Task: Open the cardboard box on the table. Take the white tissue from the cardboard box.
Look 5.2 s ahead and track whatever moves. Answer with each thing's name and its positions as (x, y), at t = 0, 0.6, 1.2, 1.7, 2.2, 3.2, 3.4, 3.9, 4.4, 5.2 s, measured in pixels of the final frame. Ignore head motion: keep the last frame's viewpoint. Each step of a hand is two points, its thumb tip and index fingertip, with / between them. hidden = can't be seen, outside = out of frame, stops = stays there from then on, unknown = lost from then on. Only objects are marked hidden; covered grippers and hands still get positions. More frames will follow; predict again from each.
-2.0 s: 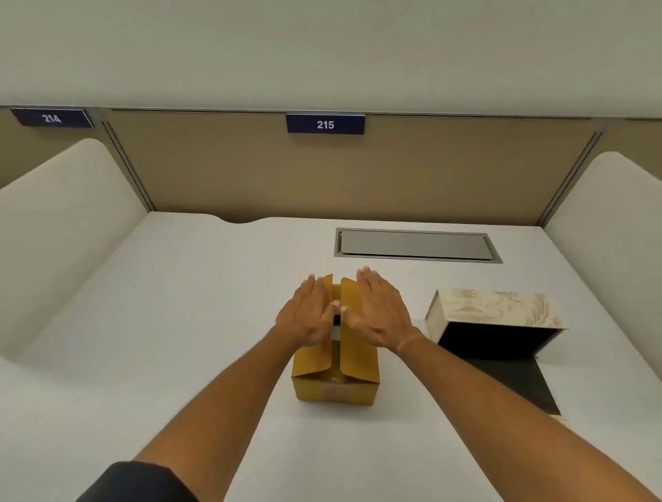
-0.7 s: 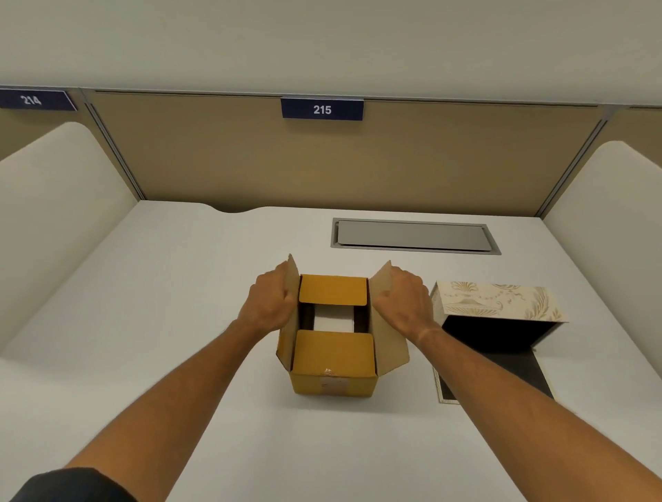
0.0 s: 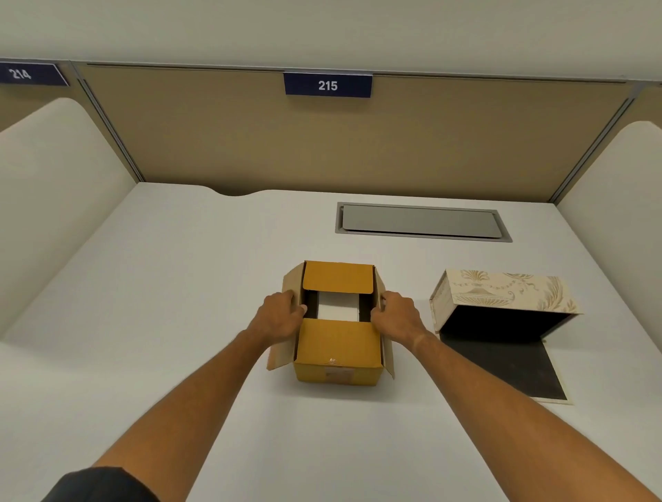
left hand: (304, 303)/(294, 304) (302, 301)/(292, 293) (331, 310)/(329, 320) (338, 371)/(353, 354) (348, 383)/(356, 366) (357, 345)/(348, 326) (324, 304)/(309, 275) (314, 318)/(297, 284) (312, 317)/(297, 285) (304, 300)/(282, 275)
right hand: (374, 312)/(377, 309) (372, 305)/(380, 299) (357, 276)/(356, 276) (365, 258)/(359, 243) (363, 278)/(350, 261) (358, 277)/(351, 263) (352, 291)/(349, 270) (333, 297)/(349, 298) (326, 297)/(338, 306) (326, 286)/(338, 280)

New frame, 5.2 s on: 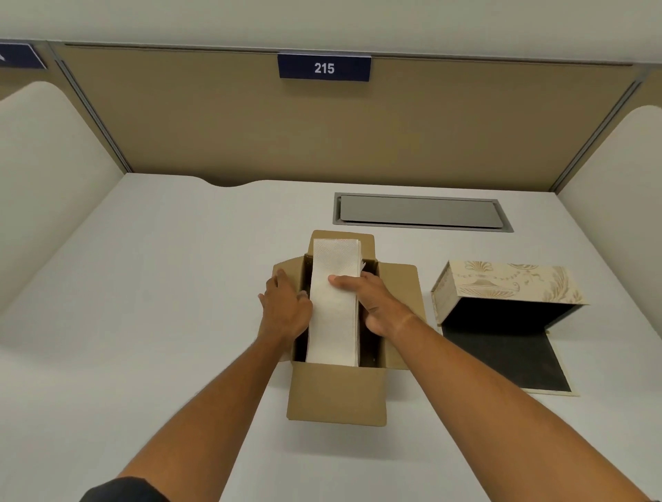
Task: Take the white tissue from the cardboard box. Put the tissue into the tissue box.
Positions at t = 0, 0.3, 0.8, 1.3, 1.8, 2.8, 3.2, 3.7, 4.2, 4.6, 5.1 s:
white tissue stack: (334, 302) (342, 294) (421, 295) (535, 307) (615, 327) (561, 353) (539, 341) (526, 340) (522, 339) (519, 338) (514, 338)
left hand: (303, 294)/(279, 269) (301, 272)/(284, 258) (383, 274)/(398, 282) (436, 268)/(440, 287) (509, 295)/(490, 293) (495, 328)/(476, 337) (476, 317)/(464, 327) (464, 316)/(449, 325) stops
right hand: (326, 280)/(337, 273) (344, 259)/(362, 244) (422, 233)/(421, 236) (516, 255)/(514, 262) (619, 290)/(590, 289) (581, 341)/(568, 345) (565, 333)/(555, 337) (557, 329)/(560, 338) (553, 333)/(562, 337) stops

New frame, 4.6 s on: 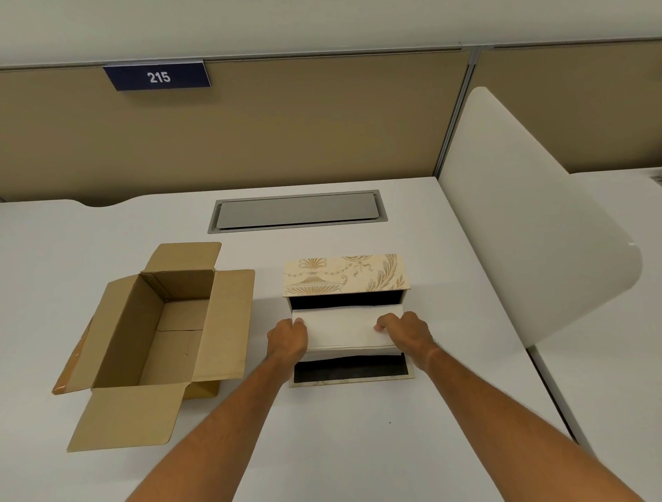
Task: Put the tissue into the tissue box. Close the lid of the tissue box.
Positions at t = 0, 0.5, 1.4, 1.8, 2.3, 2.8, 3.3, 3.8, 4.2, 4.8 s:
cream patterned tissue box: (345, 295) (345, 295) (345, 295) (345, 295) (345, 295) (346, 292) (346, 293) (347, 298) (347, 314) (350, 331)
left hand: (296, 319)/(290, 323) (296, 318)/(291, 323) (328, 364)/(322, 301) (326, 363)/(320, 306) (325, 326)/(317, 304) (286, 272)/(286, 284) (284, 274)/(284, 287) (284, 289)/(285, 290) (284, 308)/(284, 304) (289, 352)/(292, 327)
right hand: (379, 321)/(395, 324) (377, 321)/(393, 322) (377, 361)/(362, 296) (380, 353)/(362, 300) (371, 320)/(374, 298) (395, 263)/(409, 278) (394, 267)/(401, 282) (399, 281)/(399, 282) (404, 300)/(403, 296) (409, 338)/(405, 326)

